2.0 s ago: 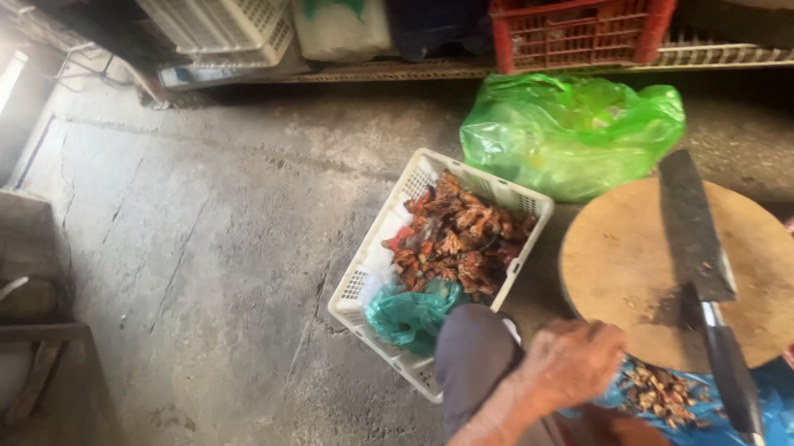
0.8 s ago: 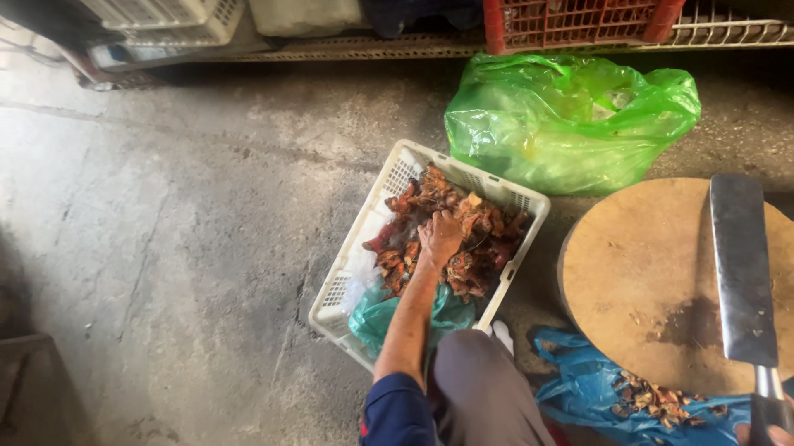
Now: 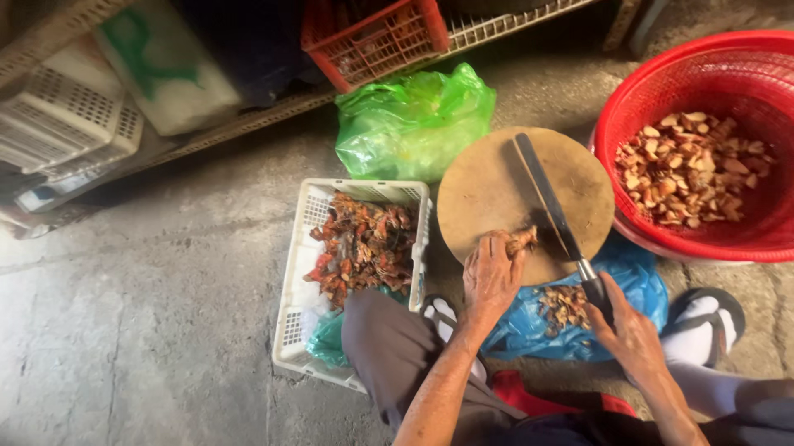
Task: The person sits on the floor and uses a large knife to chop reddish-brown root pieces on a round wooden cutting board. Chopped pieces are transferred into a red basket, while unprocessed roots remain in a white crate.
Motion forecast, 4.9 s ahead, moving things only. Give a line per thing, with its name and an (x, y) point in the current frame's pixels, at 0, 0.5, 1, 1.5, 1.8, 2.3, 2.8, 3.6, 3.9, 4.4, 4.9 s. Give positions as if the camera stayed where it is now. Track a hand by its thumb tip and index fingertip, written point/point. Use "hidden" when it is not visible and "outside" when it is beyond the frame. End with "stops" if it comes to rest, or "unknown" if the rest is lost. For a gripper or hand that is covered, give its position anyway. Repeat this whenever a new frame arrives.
large knife with black handle: (561, 228) (547, 206) (547, 214) (543, 217) (552, 193) (564, 185) (524, 218) (648, 193) (573, 221) (561, 215) (541, 215)
knobby reddish-brown root: (520, 240) (517, 247) (517, 243) (520, 237) (519, 235) (521, 237) (503, 227) (506, 227) (506, 227) (525, 222) (524, 223)
left hand: (523, 257)/(510, 240) (530, 269)/(515, 248) (533, 264)/(517, 248) (538, 261)/(522, 243) (537, 260)/(524, 244) (532, 266)/(522, 248) (503, 242)/(498, 229) (599, 285)/(599, 261) (499, 251)/(490, 235) (502, 231)/(498, 219) (515, 218)/(500, 213)
right hand: (589, 309)/(606, 275) (574, 301)/(593, 262) (572, 291)/(584, 257) (575, 292)/(586, 256) (581, 295)/(597, 254) (588, 284)/(604, 247) (571, 303)/(581, 261) (658, 308)/(683, 267) (603, 307)/(621, 271) (594, 302)/(609, 264) (582, 300)/(595, 259)

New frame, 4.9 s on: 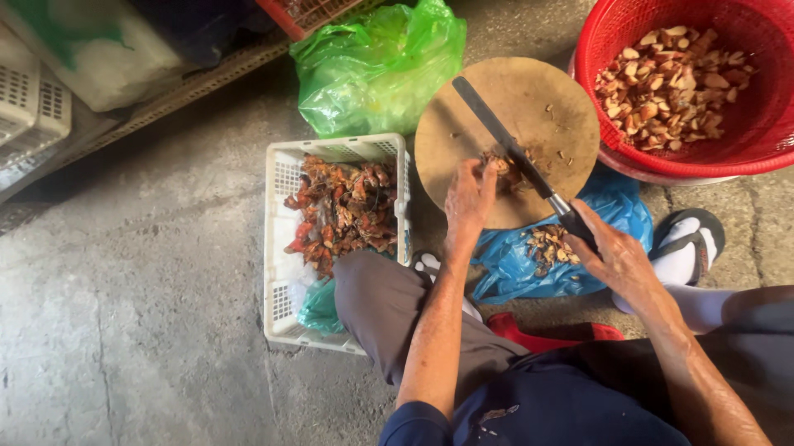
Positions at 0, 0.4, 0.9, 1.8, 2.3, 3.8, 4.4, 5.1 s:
large knife with black handle: (521, 161) (523, 170) (517, 157) (507, 161) (634, 125) (540, 113) (511, 159) (519, 161)
left hand: (494, 168)/(478, 163) (508, 164)/(493, 166) (508, 165)/(495, 169) (488, 175)/(484, 174) (482, 183)/(480, 175) (514, 204)/(496, 181) stops
right hand: (567, 243)/(578, 201) (569, 253)/(579, 211) (557, 233)/(567, 191) (555, 239)/(562, 198) (639, 217)/(652, 190) (566, 229)/(582, 187) (555, 235)/(565, 192) (557, 232)/(564, 193)

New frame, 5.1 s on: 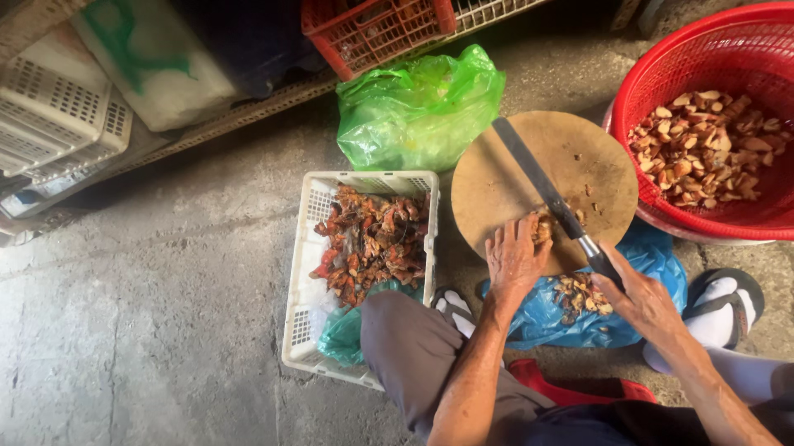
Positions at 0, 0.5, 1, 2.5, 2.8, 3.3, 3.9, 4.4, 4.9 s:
large knife with black handle: (556, 206) (552, 205) (550, 207) (557, 201) (558, 184) (556, 182) (556, 193) (548, 204) (718, 164)
right hand: (593, 280)/(601, 241) (597, 279)/(602, 239) (595, 282)/(601, 240) (605, 291)/(613, 249) (597, 282)/(608, 242) (596, 281)/(607, 238) (596, 279)/(609, 238) (589, 282)/(595, 242) (704, 257)/(721, 234)

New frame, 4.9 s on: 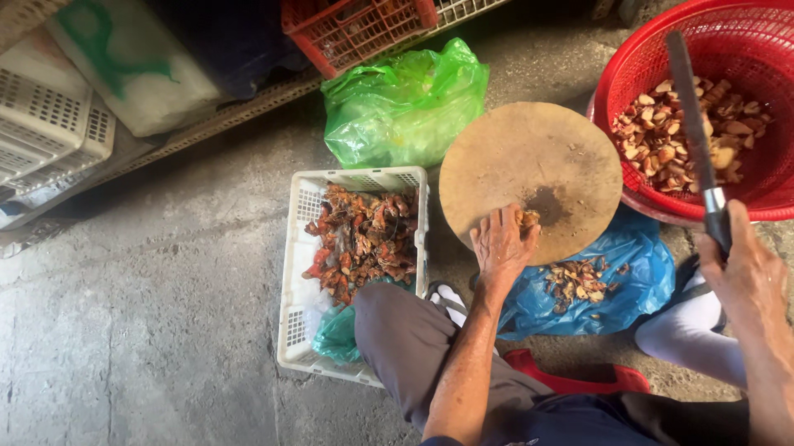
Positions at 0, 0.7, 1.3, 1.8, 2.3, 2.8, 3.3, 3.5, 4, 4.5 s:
large knife with black handle: (700, 149) (523, 203) (536, 199) (531, 201) (548, 193) (525, 203) (544, 211) (565, 219) (605, 197) (542, 203)
knobby reddish-brown root: (527, 219) (521, 221) (533, 214) (530, 214) (536, 208) (530, 214) (558, 201) (558, 201) (556, 201) (549, 209)
left hand: (536, 229)/(517, 208) (528, 232)/(514, 215) (535, 224)/(526, 208) (530, 222)/(523, 212) (527, 219)/(524, 216) (524, 223)/(520, 221) (549, 272)/(543, 278) (562, 246)/(555, 232) (547, 217)/(556, 191) (542, 219)/(533, 201)
right hand: (690, 241)/(705, 218) (575, 280)/(580, 239) (585, 278)/(590, 235) (580, 279)/(584, 237) (587, 273)/(598, 229) (571, 275)/(572, 235) (597, 294)/(601, 250) (615, 309)/(627, 264) (638, 294)/(657, 251) (603, 264)/(597, 223)

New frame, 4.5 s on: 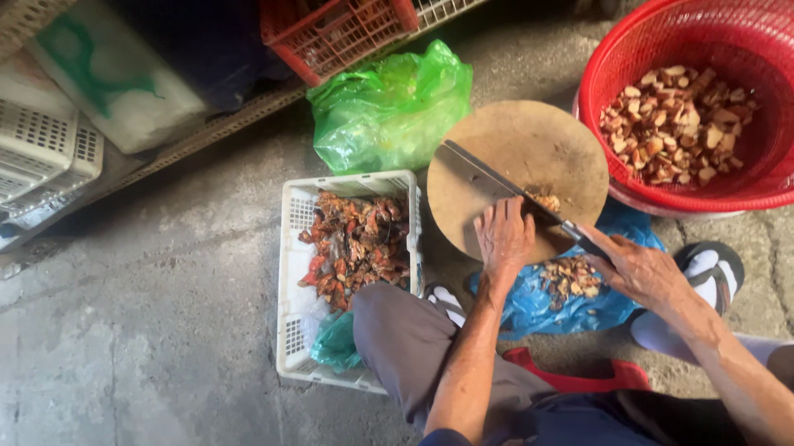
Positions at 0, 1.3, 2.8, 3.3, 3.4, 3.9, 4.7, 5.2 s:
large knife with black handle: (527, 201) (541, 254) hidden hidden hidden (586, 203) (536, 167) (522, 199)
reddish root with pointed tip: hidden hidden (314, 288) (338, 274) (335, 270) (411, 238) (518, 210) (520, 210)
left hand: (529, 217)/(519, 199) (455, 204)/(458, 203) (306, 277)/(309, 277) (344, 271)/(333, 272) (340, 266)/(339, 267) (405, 260)/(413, 251) (514, 228)/(507, 215) (518, 225)/(510, 221)
right hand: (590, 259)/(582, 218) (624, 330)/(606, 295) unknown

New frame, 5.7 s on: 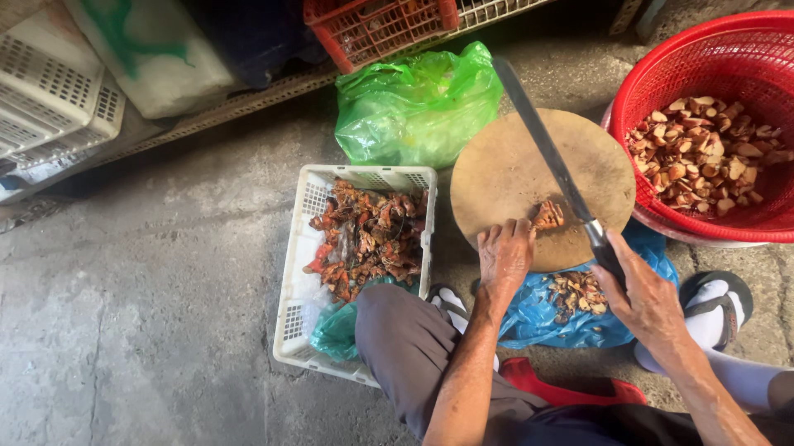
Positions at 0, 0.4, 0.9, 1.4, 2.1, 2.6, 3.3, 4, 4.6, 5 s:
large knife with black handle: (564, 181) (559, 198) (553, 205) (558, 193) (553, 200) (549, 204) (551, 192) (543, 207) (547, 203) (541, 196)
right hand: (596, 275)/(613, 235) (594, 273)/(605, 234) (592, 277)/(599, 237) (599, 279)/(609, 240) (593, 278)/(602, 237) (588, 281)/(594, 239) (595, 282)/(604, 240) (586, 285)/(594, 244) (578, 278)/(588, 243) (577, 283)/(589, 245)

